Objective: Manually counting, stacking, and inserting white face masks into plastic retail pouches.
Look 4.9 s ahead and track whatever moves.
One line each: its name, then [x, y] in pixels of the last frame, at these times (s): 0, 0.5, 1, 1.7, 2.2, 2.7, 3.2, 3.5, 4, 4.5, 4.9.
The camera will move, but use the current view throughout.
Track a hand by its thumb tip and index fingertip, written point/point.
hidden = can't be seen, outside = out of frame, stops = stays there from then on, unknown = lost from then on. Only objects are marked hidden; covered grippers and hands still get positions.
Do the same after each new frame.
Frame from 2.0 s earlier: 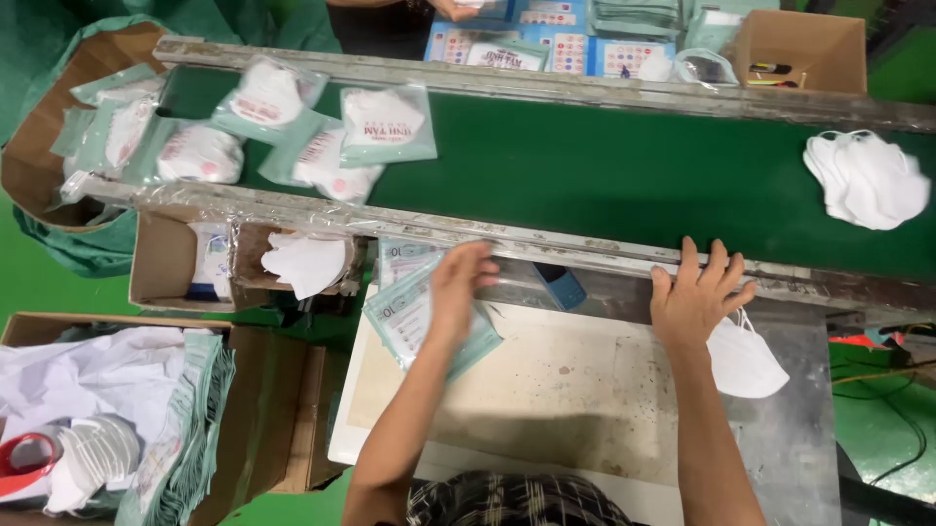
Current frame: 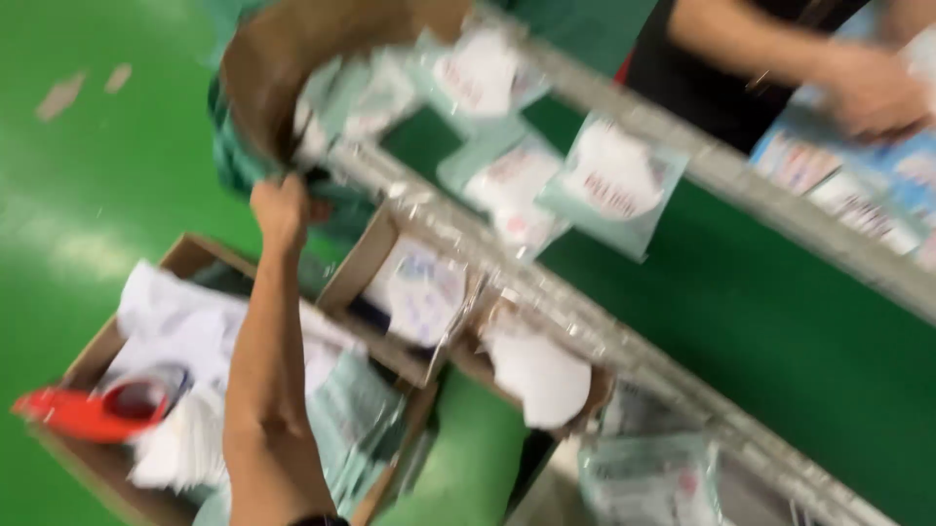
cardboard box in green sack: [329, 91] [310, 96] [265, 203] [265, 203] [265, 203] [265, 203] [265, 203] [265, 203] [265, 203] hidden hidden
stack of white face masks: outside outside outside outside [920, 489] outside outside outside outside outside outside
left hand: [292, 187]/[305, 206] [280, 183]/[277, 197] [375, 97]/[325, 69] outside outside outside outside outside outside outside outside

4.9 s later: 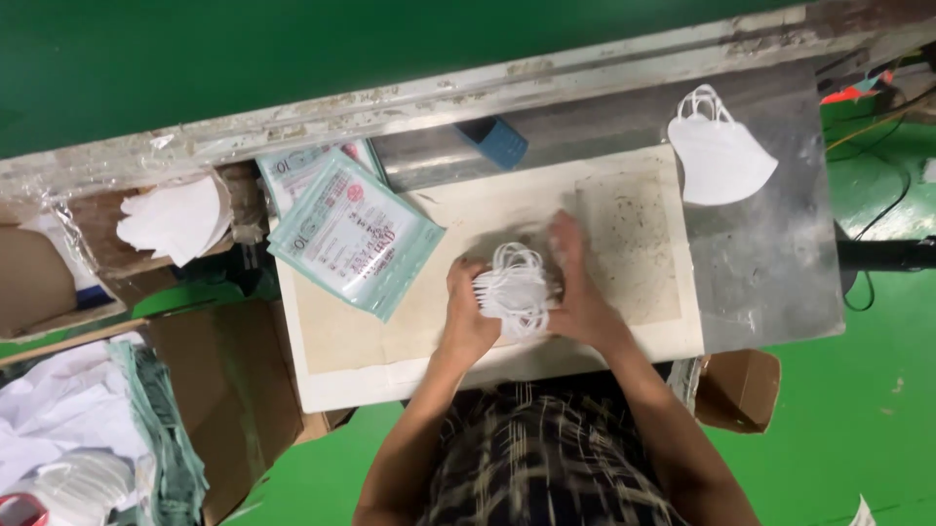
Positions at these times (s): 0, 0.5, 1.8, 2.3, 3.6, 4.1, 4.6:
stack of white face masks: [515, 292] [505, 292] [501, 317] [475, 282] [504, 326] [513, 301] [318, 13]
teal printed plastic pouch: [358, 234] [358, 234] [431, 299] [365, 253] [505, 313] [511, 289] [304, 3]
left hand: [514, 301]/[487, 264] [427, 285]/[421, 270] [485, 328]/[482, 321] [451, 302]/[434, 278] [456, 300]/[460, 289] [450, 244]/[451, 234] [379, 26]/outside
right hand: [518, 327]/[554, 222] [523, 268]/[515, 258] [502, 276]/[496, 265] [535, 273]/[513, 229] [543, 279]/[544, 265] [538, 253]/[545, 229] outside

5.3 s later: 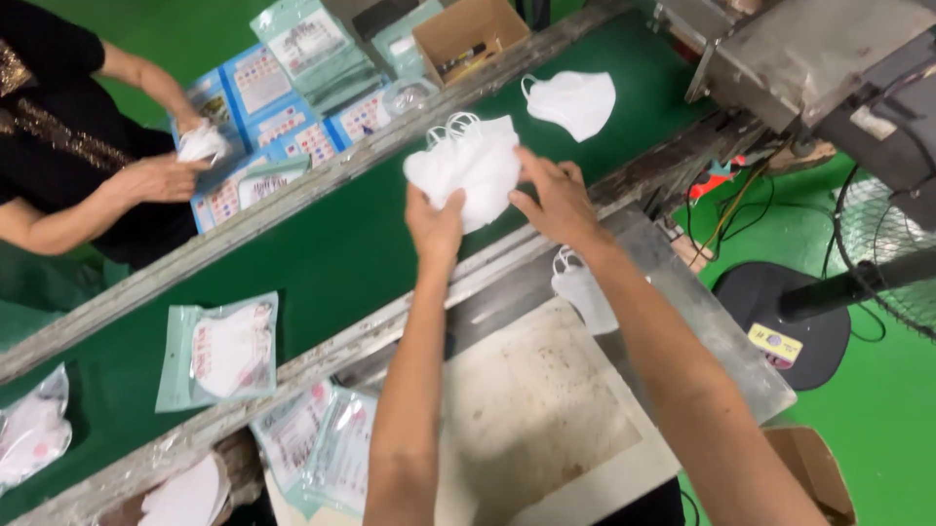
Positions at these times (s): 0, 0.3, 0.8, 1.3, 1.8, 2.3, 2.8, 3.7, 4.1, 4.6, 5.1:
stack of white face masks: [465, 169] [480, 338] [494, 414] [502, 396] outside [475, 406] [475, 443] [443, 472] [459, 483] [461, 474] [421, 459]
teal printed plastic pouch: [345, 446] [345, 446] [345, 446] [345, 446] [345, 446] [345, 446] [345, 446] [318, 465] [346, 462] [381, 441] [356, 498]
left hand: [461, 192]/[435, 167] [447, 375]/[431, 332] [508, 449]/[465, 380] [513, 440]/[476, 398] [453, 521]/[447, 508] [476, 443]/[461, 432] [507, 449]/[468, 416] [408, 477]/[405, 469] [429, 475]/[425, 474] [459, 476]/[434, 448] [450, 463]/[432, 438]
right hand: [518, 194]/[520, 151] [514, 346]/[517, 261] [510, 412]/[495, 369] [515, 428]/[514, 366] [575, 350]/[560, 324] [507, 402]/[493, 369] [499, 474]/[489, 368] [461, 436]/[453, 422] [474, 442]/[467, 430] [487, 429]/[477, 414] [477, 447]/[466, 426]

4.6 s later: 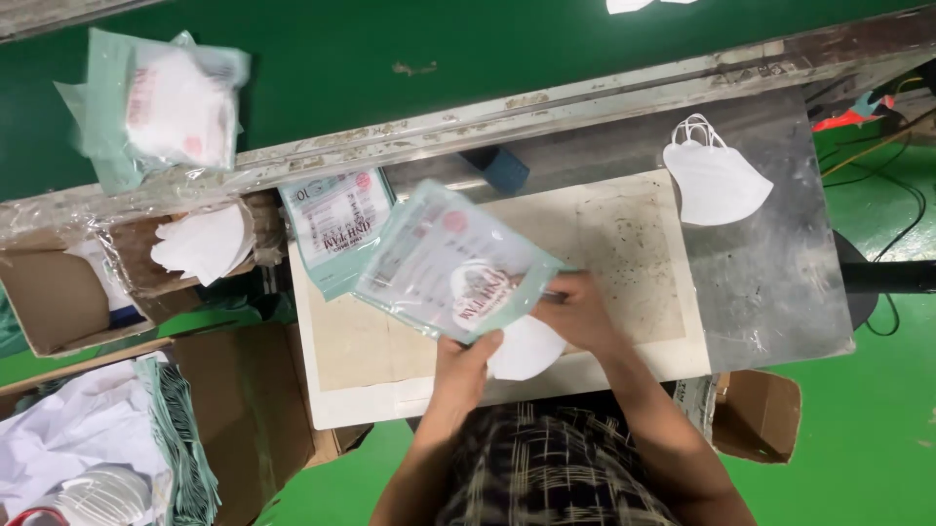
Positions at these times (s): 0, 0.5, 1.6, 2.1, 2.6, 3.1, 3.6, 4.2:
stack of white face masks: [512, 329] [475, 302] [507, 352] [519, 357] [484, 352] outside hidden hidden
teal printed plastic pouch: [458, 266] [419, 311] [505, 345] [517, 351] [482, 345] outside hidden hidden
left hand: [487, 333]/[468, 300] [482, 318]/[469, 291] [467, 319]/[466, 301] [503, 335]/[505, 314] [446, 308]/[453, 301] [304, 274]/[333, 262] [567, 246]/[573, 233] [495, 59]/[460, 18]
right hand: [532, 300]/[525, 282] [522, 311]/[516, 288] [559, 303]/[562, 295] [552, 324]/[546, 306] [572, 304]/[566, 274] [588, 263]/[585, 243] [595, 249]/[595, 237] [591, 252]/[591, 242]

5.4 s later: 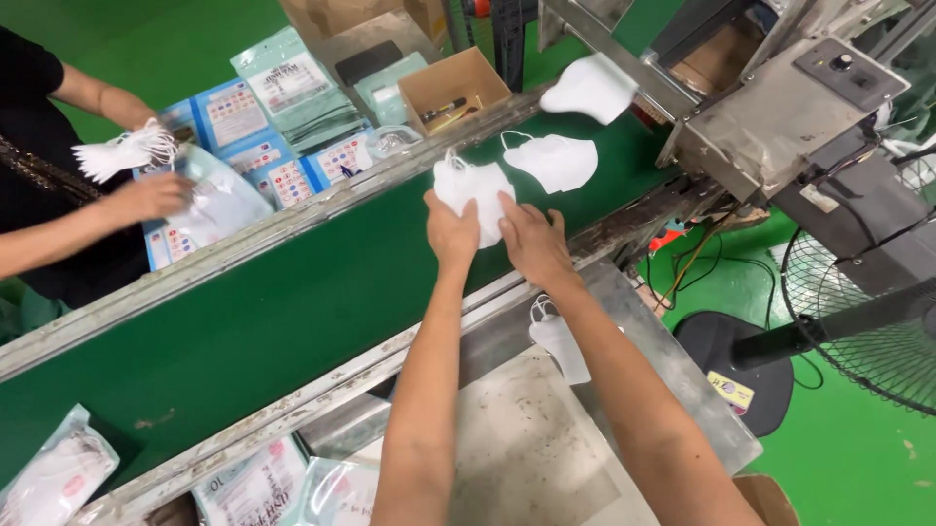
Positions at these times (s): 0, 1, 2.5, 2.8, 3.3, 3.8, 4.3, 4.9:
stack of white face masks: [474, 196] [505, 492] [488, 490] [481, 497] [482, 515] outside outside outside
teal printed plastic pouch: [336, 497] [336, 497] [336, 497] [336, 497] [363, 508] [377, 510] [436, 456] outside
left hand: [476, 202]/[436, 198] [502, 509]/[474, 442] [482, 516]/[454, 479] [496, 505]/[470, 470] outside outside outside outside/[452, 514]
right hand: [503, 223]/[503, 196] [519, 489]/[517, 404] [512, 507]/[511, 411] [500, 512]/[494, 422] [506, 481]/[499, 463] [471, 513]/[467, 508] [507, 485]/[498, 482] [491, 518]/[478, 496]

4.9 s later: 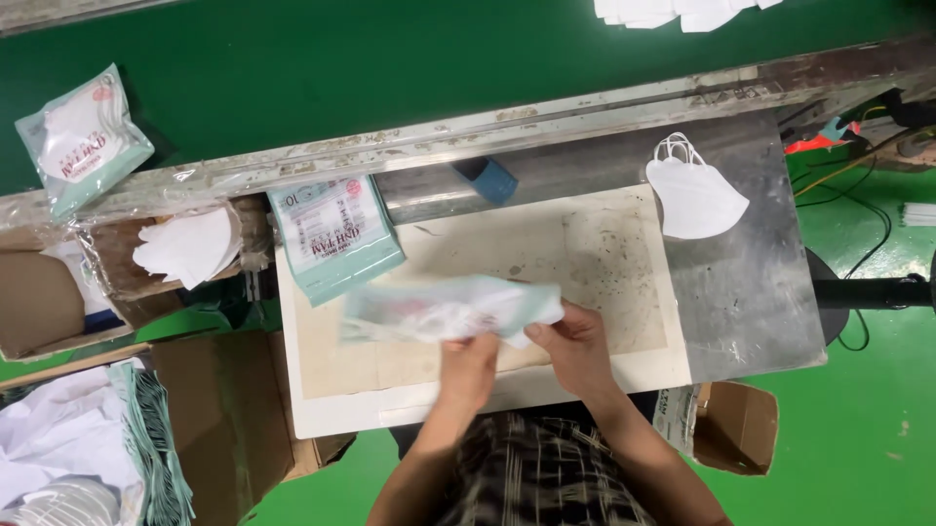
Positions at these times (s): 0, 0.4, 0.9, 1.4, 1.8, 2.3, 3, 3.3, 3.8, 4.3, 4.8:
stack of white face masks: [490, 311] [508, 328] [492, 342] [504, 347] [491, 356] outside hidden hidden hidden hidden hidden
teal printed plastic pouch: [450, 311] [505, 325] [497, 332] [502, 338] [494, 345] outside hidden hidden hidden hidden hidden
left hand: [495, 335]/[488, 310] [536, 399]/[521, 358] [460, 330]/[461, 312] [490, 334]/[491, 318] [463, 307]/[472, 300] [209, 234]/[223, 215] [487, 57]/[494, 49] [490, 62]/[498, 55] [500, 73]/[503, 65] [502, 69]/[505, 61] [528, 41]/[493, 21]
right hand: [531, 325]/[526, 303] [546, 332]/[549, 330] [556, 311]/[555, 306] [552, 318]/[548, 311] [549, 307]/[553, 272] [574, 258]/[577, 235] [576, 258]/[576, 254] [577, 257]/[577, 254] [576, 260]/[576, 258] [654, 231]/[697, 197] [705, 110]/[751, 71]

